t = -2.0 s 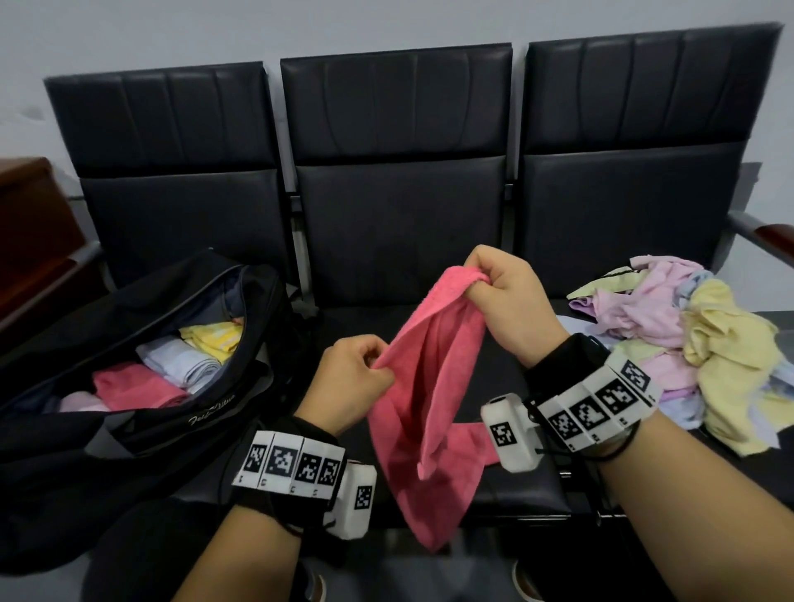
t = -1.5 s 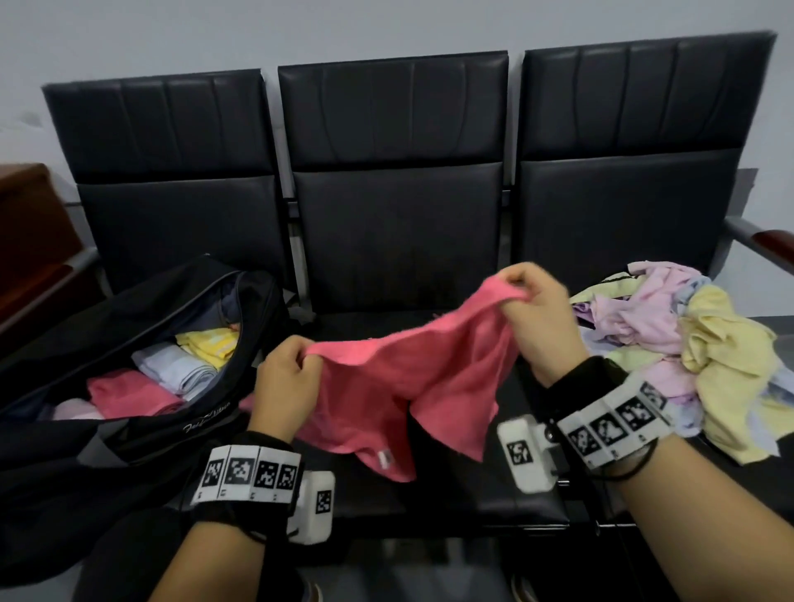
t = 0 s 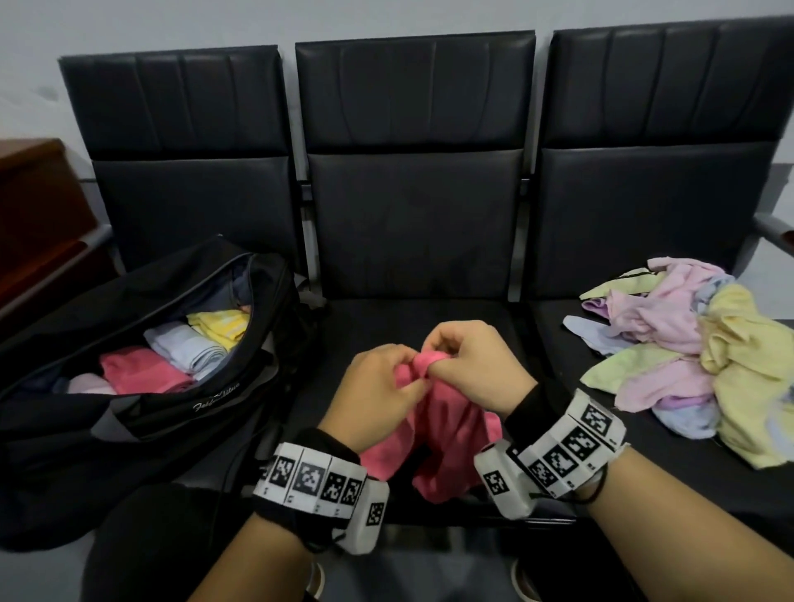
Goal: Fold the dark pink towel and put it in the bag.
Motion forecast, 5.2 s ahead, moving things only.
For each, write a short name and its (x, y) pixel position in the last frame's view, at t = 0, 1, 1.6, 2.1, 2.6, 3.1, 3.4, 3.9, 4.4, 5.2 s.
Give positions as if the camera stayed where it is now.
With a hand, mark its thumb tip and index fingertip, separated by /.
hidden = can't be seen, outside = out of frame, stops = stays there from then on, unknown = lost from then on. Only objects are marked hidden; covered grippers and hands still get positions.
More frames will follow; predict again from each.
dark pink towel: (440, 428) (450, 372) (424, 419) (424, 435) (384, 410) (366, 392) (381, 366) (393, 370) (408, 348) (421, 432)
left hand: (432, 379)/(429, 369) (400, 313)/(414, 306) (411, 376)/(432, 356) (434, 389)/(416, 388) (361, 341)/(352, 348) (259, 313)/(255, 312) (250, 304)/(243, 305) (253, 295)/(246, 289) (284, 269)/(285, 259) (297, 405)/(298, 401)
right hand: (421, 362)/(422, 363) (488, 325)/(467, 314) (428, 356)/(432, 357) (420, 364)/(421, 357) (443, 426)/(459, 418) (497, 370)/(495, 365) (506, 329)/(522, 334) (545, 278)/(553, 275) (537, 253)/(538, 250) (553, 388)/(561, 382)

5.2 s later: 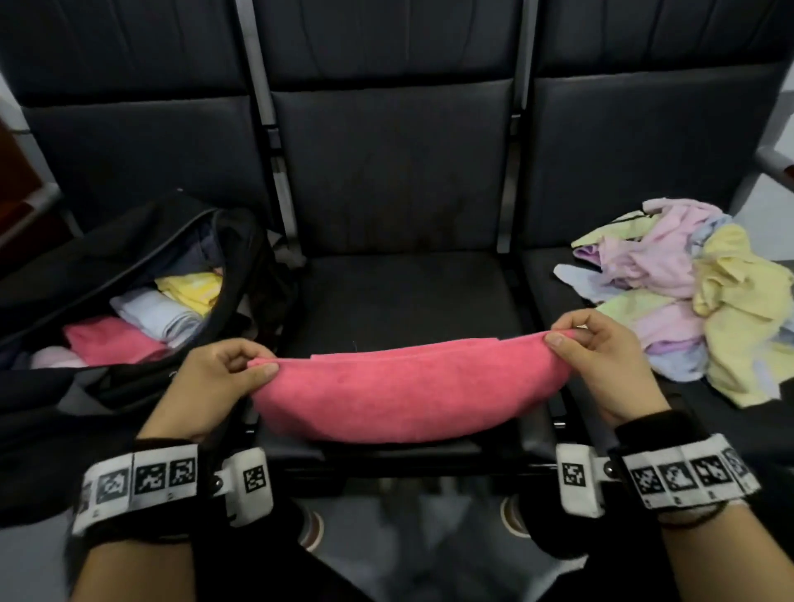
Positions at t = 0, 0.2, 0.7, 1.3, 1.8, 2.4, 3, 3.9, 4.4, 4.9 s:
dark pink towel: (407, 391) (415, 412) (416, 402) (420, 410) (412, 394) (388, 394) (384, 392) (389, 380) (403, 389) (403, 396)
left hand: (275, 369)/(275, 365) (289, 386)/(291, 381) (308, 363)/(311, 357) (317, 393)/(320, 402) (368, 369)/(371, 364) (354, 400)/(368, 371) (332, 409)/(341, 387) (361, 409)/(374, 404) (360, 397)/(357, 394) (360, 385)/(353, 393)
right hand: (544, 339)/(552, 333) (538, 355)/(543, 346) (508, 332)/(512, 324) (507, 383)/(519, 388) (450, 342)/(444, 338) (415, 390)/(403, 374) (404, 438)/(390, 420) (435, 425)/(419, 408) (442, 381)/(445, 371) (438, 380)/(446, 356)

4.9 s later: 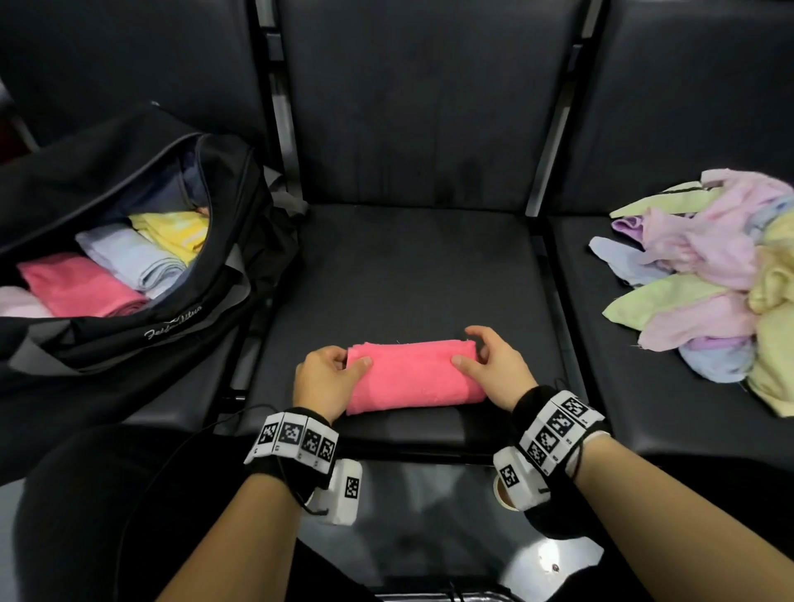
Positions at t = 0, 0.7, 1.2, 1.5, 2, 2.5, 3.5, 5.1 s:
dark pink towel: (413, 375) (416, 382) (375, 384) (148, 305) outside outside outside outside
left hand: (366, 359)/(357, 368) (359, 372)/(361, 336) (400, 377)/(409, 329) (266, 302)/(268, 264) (91, 250)/(100, 233) outside outside outside
right hand: (453, 360)/(463, 333) (446, 363)/(458, 346) (394, 335)/(381, 312) (242, 277)/(261, 196) (110, 277)/(113, 250) (14, 227)/(14, 198) outside outside

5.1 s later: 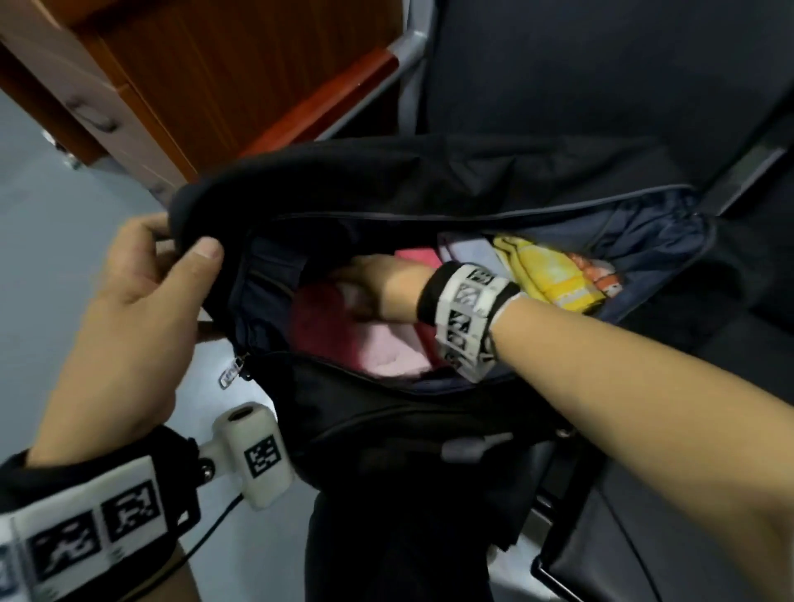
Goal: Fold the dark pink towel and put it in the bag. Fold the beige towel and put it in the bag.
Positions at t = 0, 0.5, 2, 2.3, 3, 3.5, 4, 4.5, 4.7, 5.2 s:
dark pink towel: (323, 323) (478, 446) hidden hidden hidden hidden hidden hidden hidden hidden
left hand: (204, 231)/(205, 214) outside outside outside outside outside outside outside outside outside
right hand: (346, 318)/(326, 276) outside outside unknown

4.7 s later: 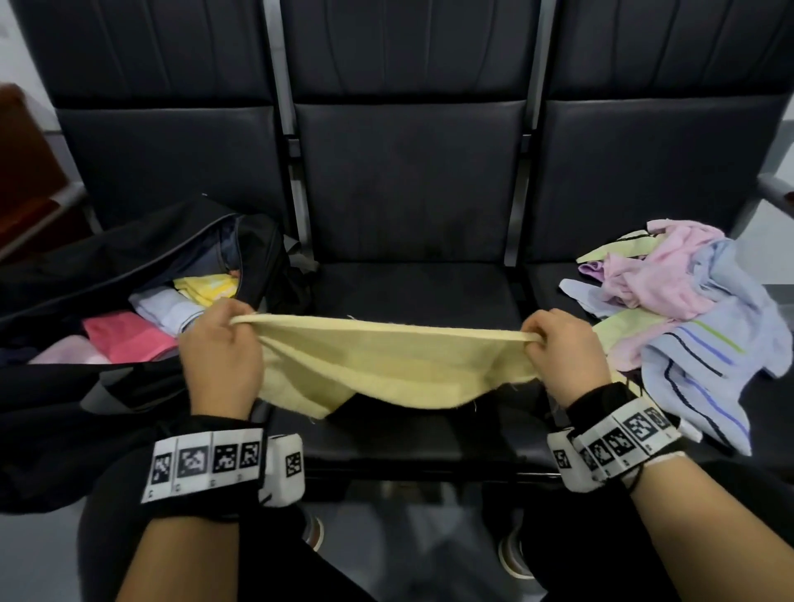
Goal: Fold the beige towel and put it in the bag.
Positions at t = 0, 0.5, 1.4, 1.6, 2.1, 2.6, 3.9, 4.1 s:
beige towel: (391, 362) (397, 378) (414, 372) (399, 378) (391, 368) (385, 319) (415, 387) (413, 384)
left hand: (234, 331)/(257, 317) (322, 340)/(354, 328) (379, 317)/(375, 334) (354, 307)/(357, 319) (326, 290)/(328, 302) (299, 258)/(301, 283) (399, 315)/(405, 304) (400, 317)/(405, 305)
right hand: (532, 344)/(522, 341) (431, 326)/(438, 339) (463, 348)/(459, 346) (429, 378)/(427, 376) (467, 370)/(475, 376) (509, 303)/(509, 307) (404, 326)/(403, 330) (403, 317)/(408, 322)

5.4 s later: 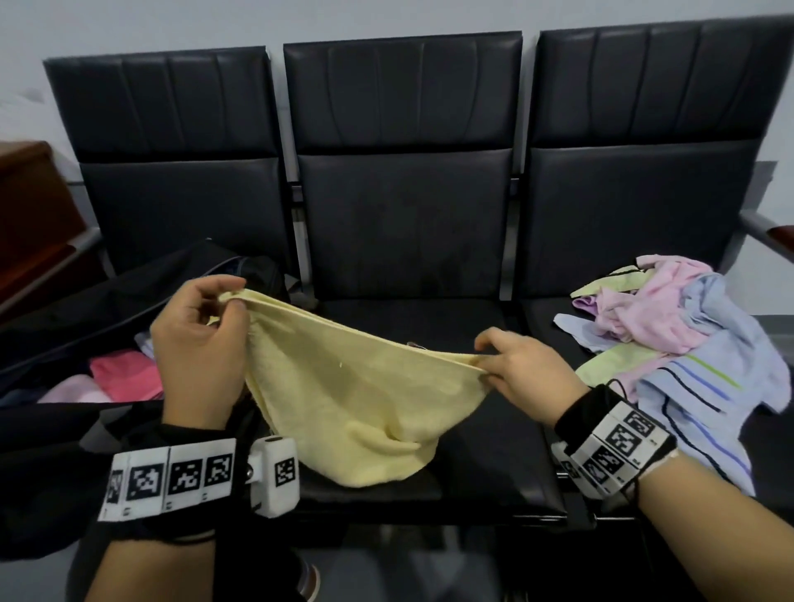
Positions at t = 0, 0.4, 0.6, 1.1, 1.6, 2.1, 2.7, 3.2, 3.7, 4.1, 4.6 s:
beige towel: (354, 391) (351, 359) (365, 326) (368, 337) (396, 353) (404, 324) (417, 431) (417, 422) (418, 430) (434, 434) (406, 428)
left hand: (235, 303)/(243, 282) (194, 280)/(207, 264) (180, 266)/(190, 247) (191, 271)/(203, 256) (251, 257)/(262, 250) (257, 321)/(261, 312) (296, 411)/(306, 399) (314, 380)/(323, 373) (317, 426)/(327, 416) (331, 433)/(346, 428) (351, 409)/(359, 402)
right hand: (478, 376)/(475, 373) (496, 296)/(499, 298) (518, 258)/(518, 255) (541, 237)/(543, 240) (518, 227)/(518, 228) (546, 304)/(544, 304) (532, 382)/(530, 384) (505, 361)/(505, 365) (500, 405)/(506, 408) (517, 415)/(517, 418) (436, 397)/(426, 384)

